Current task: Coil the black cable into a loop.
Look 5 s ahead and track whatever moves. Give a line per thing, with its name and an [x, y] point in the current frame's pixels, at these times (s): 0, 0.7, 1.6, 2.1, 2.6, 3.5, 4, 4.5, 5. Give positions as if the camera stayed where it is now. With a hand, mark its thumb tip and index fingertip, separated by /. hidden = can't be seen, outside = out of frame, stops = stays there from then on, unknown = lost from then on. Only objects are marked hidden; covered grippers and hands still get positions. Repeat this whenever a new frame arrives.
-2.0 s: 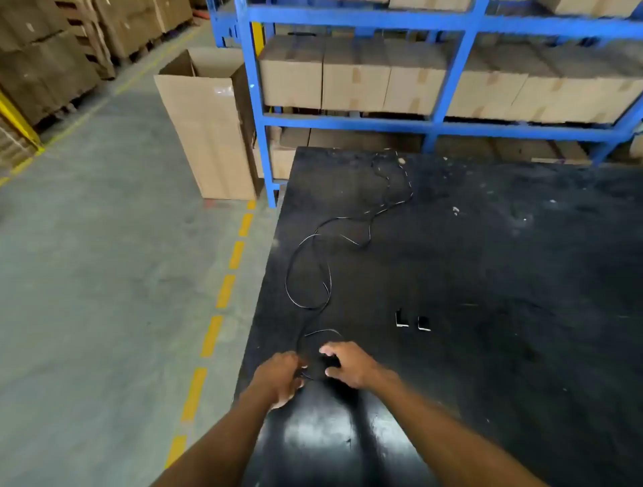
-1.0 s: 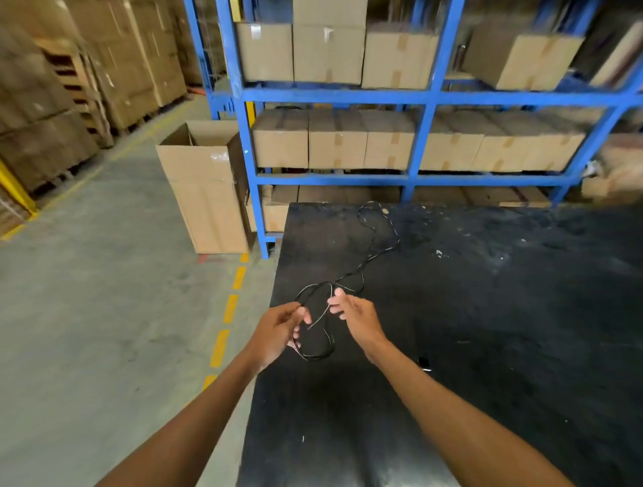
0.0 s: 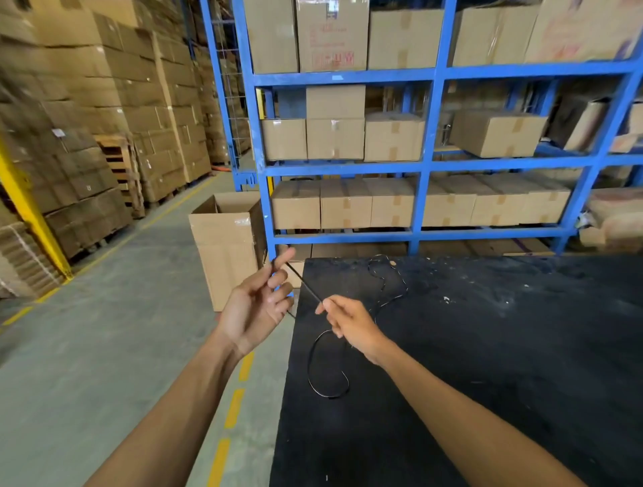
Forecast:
black cable: [337, 323] [315, 333] [331, 316] [294, 294] [283, 291] [268, 264] [284, 224] [255, 243] [239, 214]
left hand: [275, 266]/[295, 254] [270, 302]/[275, 330] [262, 273]/[270, 294] [250, 245]/[259, 258] [231, 202]/[252, 202] [251, 185]/[267, 200] [267, 209]/[273, 219] [248, 244]/[256, 260] [219, 184]/[254, 195]
right hand: [326, 302]/[316, 315] [287, 284]/[284, 285] [294, 245]/[293, 254] [267, 280]/[268, 297] [267, 285]/[266, 304] [278, 279]/[274, 293] [304, 219]/[303, 241] [284, 233]/[280, 253] [270, 249]/[270, 276]

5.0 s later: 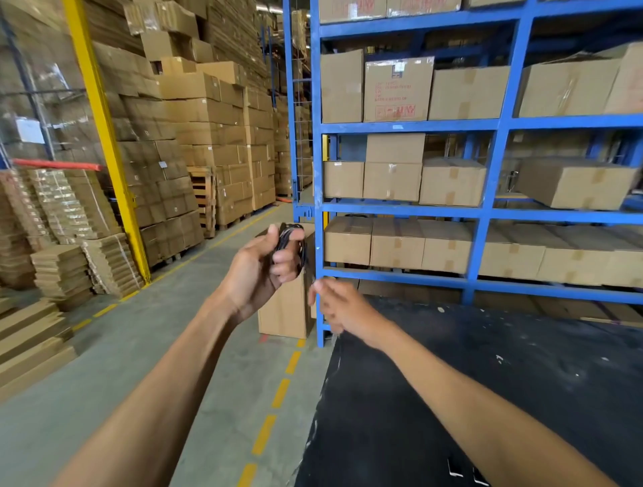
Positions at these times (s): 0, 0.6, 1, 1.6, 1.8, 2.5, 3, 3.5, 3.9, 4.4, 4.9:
black cable: [291, 249] [299, 290] [272, 238] [303, 257] [287, 236] [303, 273] [291, 231] [312, 275] [283, 233] [311, 295] [318, 257]
left hand: [279, 225]/[304, 236] [303, 276]/[311, 298] [258, 214]/[282, 216] [291, 233]/[294, 251] [286, 211]/[306, 212] [297, 249]/[297, 267] [285, 204]/[313, 215] [312, 247]/[323, 283] [268, 201]/[285, 221] [320, 271]/[316, 305] [312, 228]/[335, 242]
right hand: [313, 281]/[310, 304] [320, 254]/[320, 267] [296, 303]/[287, 325] [339, 254]/[328, 272] [296, 309]/[281, 329] [335, 255]/[327, 269] [301, 311]/[288, 332] [335, 229]/[332, 249] [301, 289]/[287, 308] [349, 259]/[343, 271] [324, 320]/[311, 337]

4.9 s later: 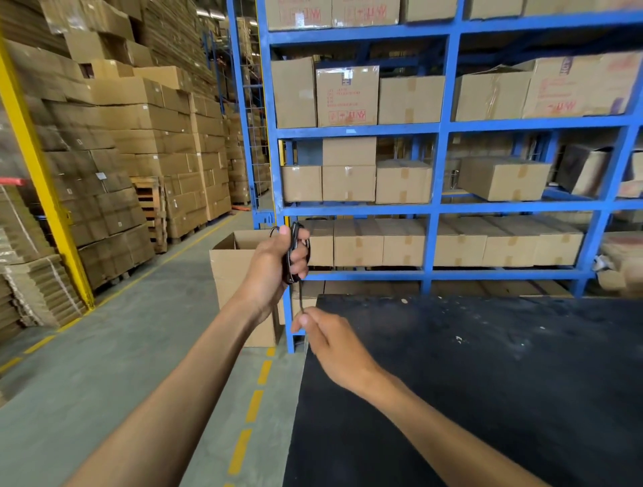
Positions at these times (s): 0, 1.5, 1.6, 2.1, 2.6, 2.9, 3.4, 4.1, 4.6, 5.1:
black cable: [294, 253] [299, 250] [297, 249] [293, 249] [305, 258] [324, 272] [368, 271] [398, 269] stops
left hand: [286, 225]/[310, 237] [287, 221]/[299, 237] [283, 220]/[295, 238] [273, 221]/[290, 240] [290, 230]/[296, 252] [319, 239]/[314, 262] [360, 234]/[358, 267] [375, 238]/[381, 254] [377, 243]/[391, 254] [365, 233]/[393, 248]
right hand: [304, 314]/[293, 333] [298, 291]/[305, 291] [291, 288]/[299, 287] [295, 279]/[297, 281] [302, 292]/[325, 304] [365, 255]/[361, 246] [375, 267]/[369, 251] [402, 265]/[395, 257] [402, 275]/[405, 260] [402, 271]/[400, 258]

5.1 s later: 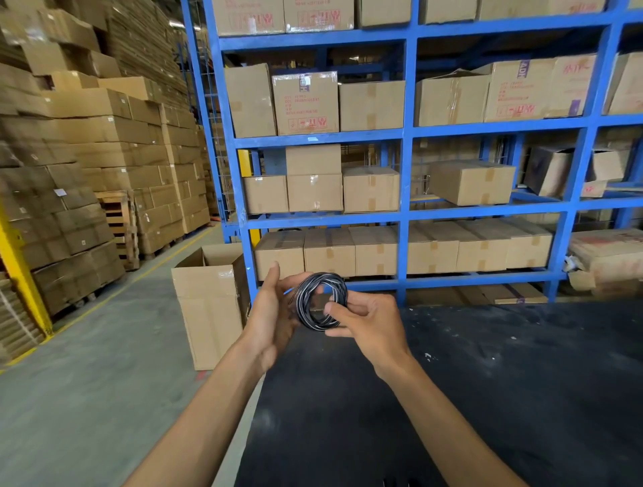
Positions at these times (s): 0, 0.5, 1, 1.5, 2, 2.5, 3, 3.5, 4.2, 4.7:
black cable: [320, 300] [320, 297] [319, 300] [324, 315] [324, 311] [338, 326] [336, 329] [337, 321] [342, 324] [342, 319]
left hand: [280, 262]/[318, 277] [314, 301]/[318, 291] [306, 298]/[310, 288] [316, 308]/[322, 297] [311, 304]/[322, 299] [327, 317]/[336, 314] [331, 317]/[339, 318] [331, 308]/[333, 297] [337, 304]/[340, 316] [330, 294]/[341, 299]
right hand: [325, 306]/[321, 291] [325, 303]/[320, 289] [323, 306]/[318, 297] [331, 303]/[321, 274] [352, 299]/[339, 282] [357, 293]/[352, 278] [357, 302]/[337, 294] [342, 304]/[336, 290] [352, 309]/[330, 290] [357, 306]/[341, 287]

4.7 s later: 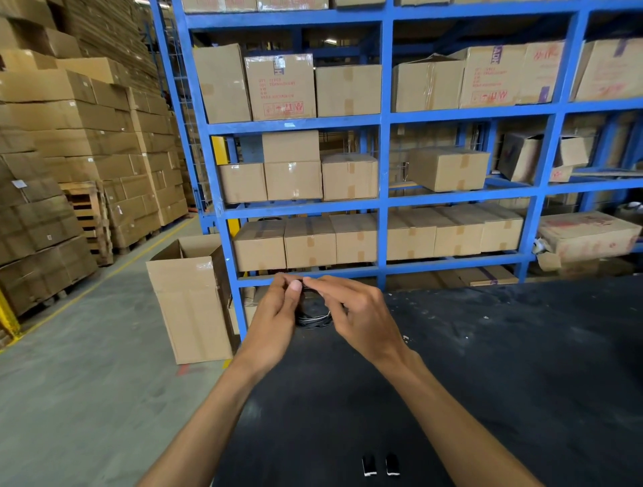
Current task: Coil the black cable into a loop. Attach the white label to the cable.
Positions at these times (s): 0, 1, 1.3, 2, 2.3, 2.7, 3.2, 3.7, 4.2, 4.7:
black cable: [312, 304] [341, 352] [342, 371] [347, 374] [356, 366] [349, 359] [346, 357] [340, 349] stops
white label with black backing: [392, 465] [392, 465] [392, 465] [391, 402] [366, 359] [362, 354] [356, 347] [347, 343] stops
left hand: [300, 279]/[312, 284] [328, 325]/[328, 334] [330, 347]/[330, 355] [336, 352]/[334, 358] [344, 343]/[343, 349] [337, 333]/[337, 342] [335, 330]/[334, 340] [329, 322]/[327, 333] [331, 320]/[331, 331] [336, 321]/[334, 333]
right hand: [328, 290]/[311, 272] [376, 337]/[370, 331] [389, 431]/[381, 417] [398, 397]/[396, 390] [368, 360]/[369, 352] [363, 357]/[369, 344] [358, 349]/[360, 334] [357, 335]/[351, 332] [356, 330]/[359, 326] [350, 340]/[353, 339]

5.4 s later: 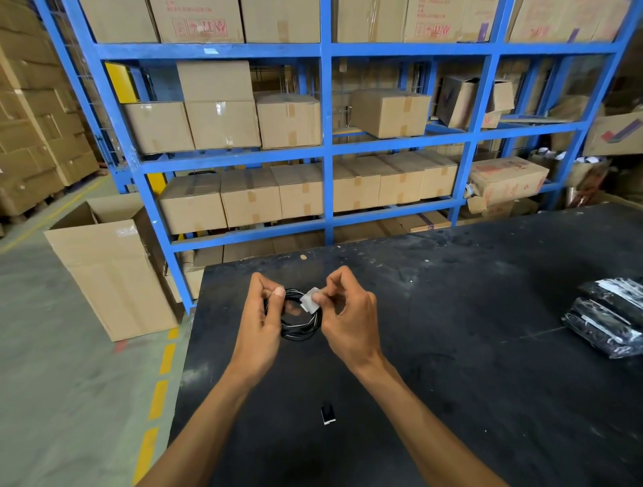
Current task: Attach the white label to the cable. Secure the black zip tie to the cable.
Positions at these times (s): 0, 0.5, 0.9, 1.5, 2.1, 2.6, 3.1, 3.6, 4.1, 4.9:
black cable: [297, 314] [298, 314] [300, 310] [299, 313] [306, 314] [306, 305] [298, 308] [300, 311] [304, 319] [296, 360]
white label with black backing: [311, 300] [310, 307] [313, 303] [317, 303] [328, 305] [334, 303] [326, 309] [325, 315] [325, 324] [310, 370]
left hand: [283, 287]/[285, 297] [287, 289]/[289, 298] [287, 284]/[290, 293] [286, 286]/[288, 297] [291, 285]/[296, 291] [293, 294]/[295, 276] [281, 293]/[296, 272] [287, 295]/[290, 286] [288, 299]/[292, 302] [286, 342]/[288, 345]
right hand: [319, 293]/[327, 294] [309, 300]/[311, 297] [313, 294]/[316, 296] [303, 303]/[298, 281] [310, 299]/[307, 278] [318, 295]/[319, 275] [313, 301]/[316, 281] [314, 305]/[318, 287] [316, 314]/[321, 297] [342, 403]/[338, 387]

